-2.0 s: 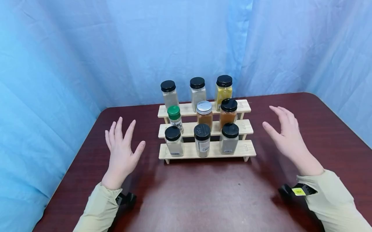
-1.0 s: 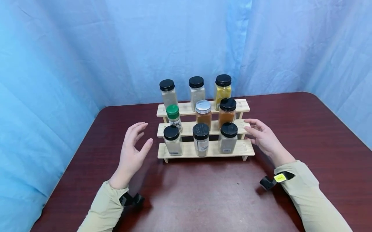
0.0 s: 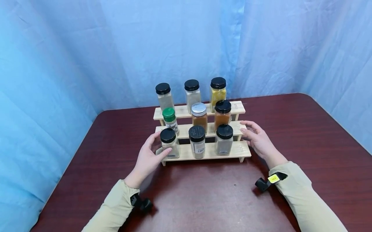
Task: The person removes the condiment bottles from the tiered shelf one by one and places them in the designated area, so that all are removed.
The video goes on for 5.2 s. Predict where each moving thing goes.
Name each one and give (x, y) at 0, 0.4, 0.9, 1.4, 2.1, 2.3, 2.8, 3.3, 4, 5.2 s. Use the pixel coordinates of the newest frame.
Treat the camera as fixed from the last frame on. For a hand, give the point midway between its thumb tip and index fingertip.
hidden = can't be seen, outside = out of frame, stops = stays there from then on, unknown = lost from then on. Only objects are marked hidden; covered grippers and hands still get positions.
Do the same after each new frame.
square black-lidded jar of beige powder: (170, 143) (170, 143) (169, 143) (167, 145) (140, 141) (136, 137) (137, 129) (144, 127) (147, 127) (146, 121)
left hand: (171, 140) (173, 141) (174, 141) (171, 143) (143, 139) (139, 136) (140, 127) (147, 124) (150, 124) (148, 119)

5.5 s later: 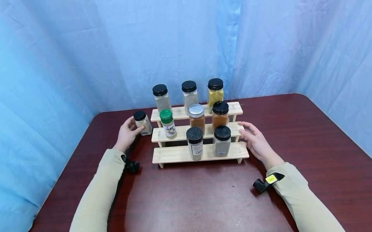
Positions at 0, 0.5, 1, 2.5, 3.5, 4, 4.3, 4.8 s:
left hand: (144, 120) (136, 117) (127, 110) (164, 126) (194, 137) (198, 140) stops

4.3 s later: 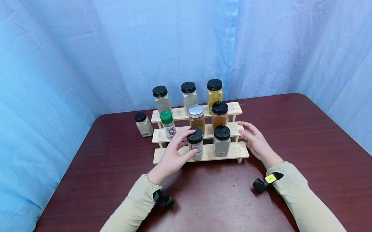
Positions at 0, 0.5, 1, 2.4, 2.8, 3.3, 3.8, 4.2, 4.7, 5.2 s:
round black-lidded spice shaker with white label: (195, 144) (195, 144) (195, 144) (157, 140) (138, 137) (124, 134) (125, 130) (126, 129) (126, 127) (125, 126)
left hand: (199, 140) (200, 139) (200, 140) (159, 137) (139, 133) (126, 129) (126, 124) (127, 123) (127, 122) (127, 120)

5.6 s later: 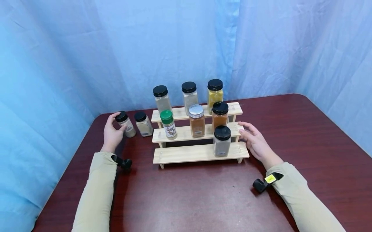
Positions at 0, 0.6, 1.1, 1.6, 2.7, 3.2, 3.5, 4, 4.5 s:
left hand: (127, 119) (127, 118) (121, 115) (122, 113) (163, 120) (198, 123) (214, 128) (220, 133) (223, 135)

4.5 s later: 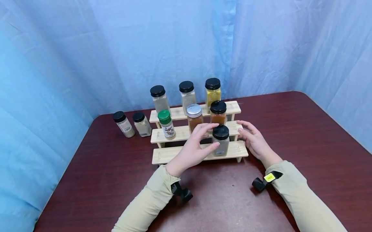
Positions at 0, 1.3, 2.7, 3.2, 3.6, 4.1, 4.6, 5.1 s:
square black-lidded jar of gray powder: (220, 140) (220, 141) (220, 142) (218, 147) (210, 151) (186, 159) (154, 157) (125, 148)
left hand: (221, 134) (225, 136) (225, 138) (221, 143) (213, 147) (188, 155) (156, 154) (125, 144)

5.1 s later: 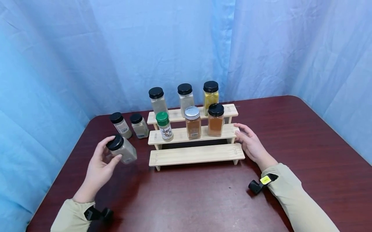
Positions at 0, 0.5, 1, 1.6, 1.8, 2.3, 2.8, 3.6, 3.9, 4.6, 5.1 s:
square black-lidded jar of gray powder: (122, 149) (107, 143) (105, 140) (105, 142) (104, 140) (105, 136) (104, 133) (104, 133) (105, 132) (107, 129) (107, 129)
left hand: (122, 145) (107, 138) (105, 134) (105, 136) (105, 135) (105, 131) (102, 128) (103, 129) (105, 127) (102, 126) (102, 126)

